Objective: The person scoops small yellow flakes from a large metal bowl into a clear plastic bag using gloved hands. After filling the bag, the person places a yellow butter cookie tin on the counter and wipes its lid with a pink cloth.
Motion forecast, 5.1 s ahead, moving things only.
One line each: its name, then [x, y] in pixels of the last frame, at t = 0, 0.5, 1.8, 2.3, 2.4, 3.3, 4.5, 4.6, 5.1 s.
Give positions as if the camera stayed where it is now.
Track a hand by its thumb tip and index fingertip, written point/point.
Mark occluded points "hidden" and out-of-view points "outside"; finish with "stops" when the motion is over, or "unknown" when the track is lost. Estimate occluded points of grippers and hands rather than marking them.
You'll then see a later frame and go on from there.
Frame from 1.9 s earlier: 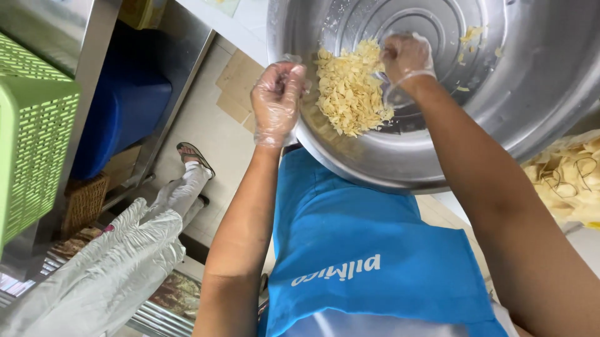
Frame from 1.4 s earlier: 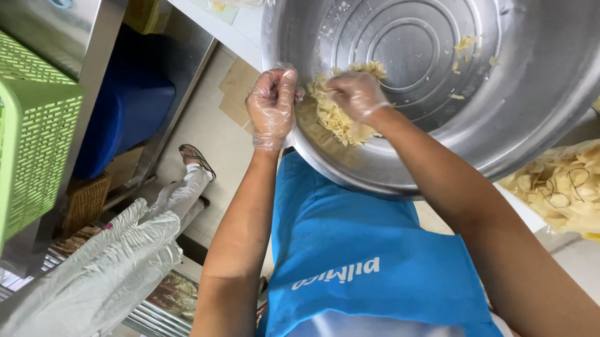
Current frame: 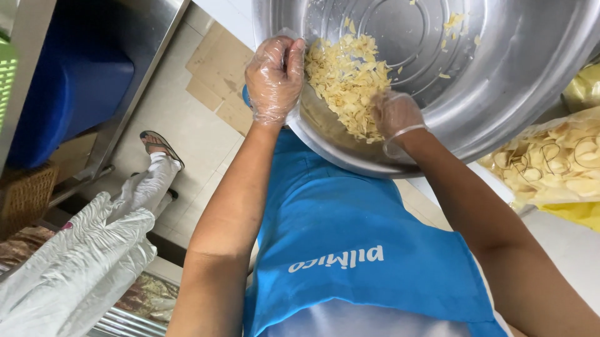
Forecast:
large metal bowl: [420, 54] [417, 52] [426, 42] [422, 44] [421, 40] [420, 21] [446, 12] [445, 6] outside
left hand: [298, 42]/[293, 53] [299, 43]/[294, 49] [300, 45]/[296, 50] [300, 44]/[294, 53] [301, 44]/[296, 52] [304, 49]/[301, 54] [316, 64]/[309, 69] [315, 62]/[307, 69] [312, 51]/[306, 62]
right hand: [378, 109]/[379, 117] [368, 89]/[364, 82] [394, 65]/[385, 55] [382, 73]/[381, 76] [385, 68]/[385, 71] [408, 19]/[406, 23] [412, 37]/[429, 19] [440, 17]/[477, 3] outside

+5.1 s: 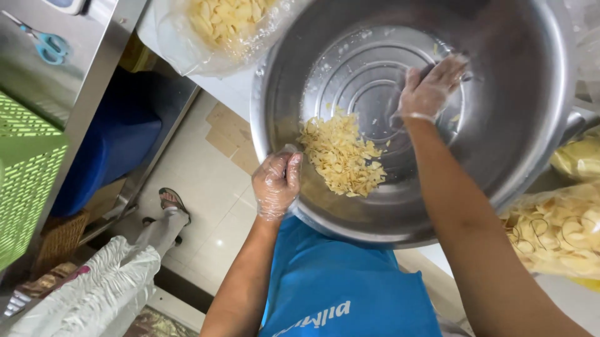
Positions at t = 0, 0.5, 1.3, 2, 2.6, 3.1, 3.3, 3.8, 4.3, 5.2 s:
large metal bowl: [411, 110] [405, 113] [356, 181] stops
left hand: [298, 155]/[295, 161] [296, 154]/[293, 161] [277, 171]/[278, 173] [173, 218]/[172, 217] [189, 216]/[190, 212] [204, 234]/[203, 231] [203, 230]/[204, 227] [197, 231]/[194, 228] [195, 219]/[197, 214] [202, 228]/[203, 225]
right hand: [402, 69]/[439, 54] [321, 178]/[312, 156] [363, 193]/[365, 187] [354, 183]/[352, 175] [372, 172]/[370, 164] [373, 155]/[373, 149] [349, 115]/[347, 114] [311, 50]/[303, 63] [376, 172]/[378, 162] unknown

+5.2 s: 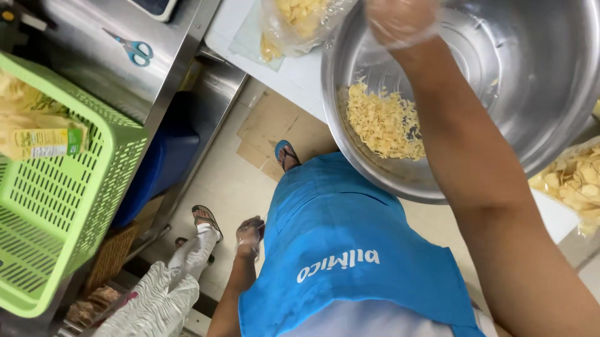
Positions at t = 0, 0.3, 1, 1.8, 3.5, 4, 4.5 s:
large metal bowl: [464, 80] [464, 80] [464, 80] [464, 80] [464, 80] [464, 80] [384, 84]
left hand: [260, 218]/[260, 216] [257, 220]/[256, 217] [241, 183]/[242, 182] [261, 226]/[254, 226] [188, 112]/[185, 110] [200, 93]/[198, 85] [245, 147]/[241, 143]

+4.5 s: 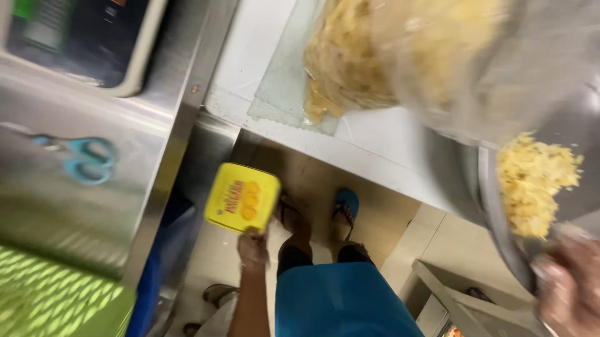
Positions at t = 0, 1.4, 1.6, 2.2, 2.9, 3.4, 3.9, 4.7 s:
large metal bowl: [548, 159] outside stops
clear plastic bag of yellow chips: [412, 56] [412, 56] [412, 56] outside outside outside stops
yellow butter cookie tin: [243, 198] [392, 205] [399, 209] [426, 200] [398, 123] [400, 128] [397, 131] [425, 92]
left hand: [265, 233]/[260, 231] [351, 274]/[340, 247] [364, 281]/[348, 255] [375, 254]/[357, 255] [320, 156]/[321, 134] [322, 163]/[328, 129] [323, 158]/[327, 135] [347, 111]/[351, 128]
right hand: [549, 263]/[549, 251] outside outside outside outside [393, 66]/[376, 34] [373, 66]/[354, 36] [568, 112]/[550, 104]

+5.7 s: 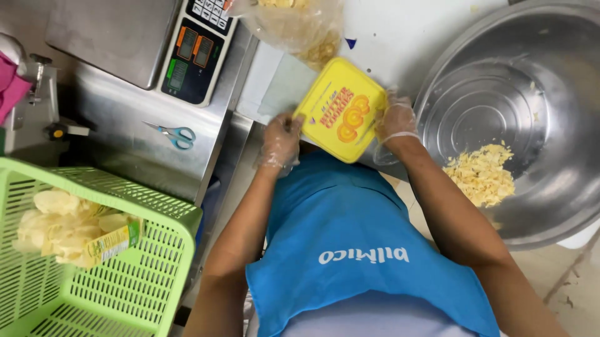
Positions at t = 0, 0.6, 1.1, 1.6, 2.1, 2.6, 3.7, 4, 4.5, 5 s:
yellow butter cookie tin: [341, 110] [353, 114] [353, 114] [353, 114] [353, 114] [353, 113] [345, 117] [343, 114] stops
pink cloth: [11, 89] [11, 89] outside [48, 18] [333, 91] [340, 92] [372, 93] [326, 108] [320, 127] [346, 135]
left hand: [305, 118]/[301, 118] [111, 69]/[114, 73] [12, 80]/[19, 86] [74, 51]/[78, 54] [379, 104]/[376, 78] [345, 97]/[348, 82] [377, 97]/[386, 87] [319, 114]/[325, 98] [315, 134]/[319, 129] [356, 150]/[356, 153]
right hand: [380, 110]/[392, 90] [378, 127]/[393, 93] [404, 125]/[418, 95] [446, 126]/[466, 99] [409, 133]/[416, 110] [369, 155]/[384, 149] [375, 153]/[385, 135] [374, 151]/[382, 132] [371, 148]/[378, 129] [376, 144]/[374, 131]

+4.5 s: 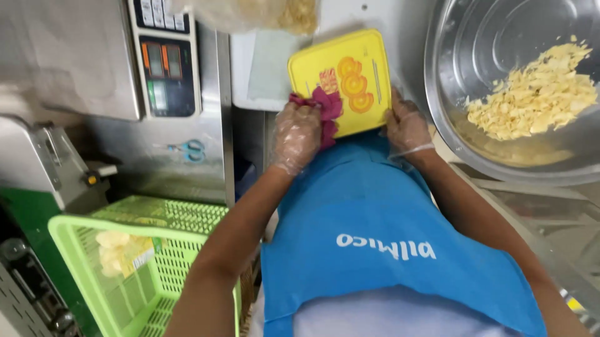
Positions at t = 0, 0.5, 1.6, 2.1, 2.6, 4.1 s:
pink cloth: [320, 114] [351, 115] [357, 36] [359, 67] [345, 90] [316, 69]
left hand: [318, 122]/[320, 114] [367, 126]/[369, 128] [368, 51]/[402, 22] [381, 86]/[388, 82] [370, 83]/[378, 66] [342, 82]/[333, 88]
right hand: [387, 115]/[391, 90] [391, 110]/[387, 94] [394, 109]/[397, 87] [393, 117]/[392, 105] [389, 112]/[392, 90] [385, 112]/[389, 90]

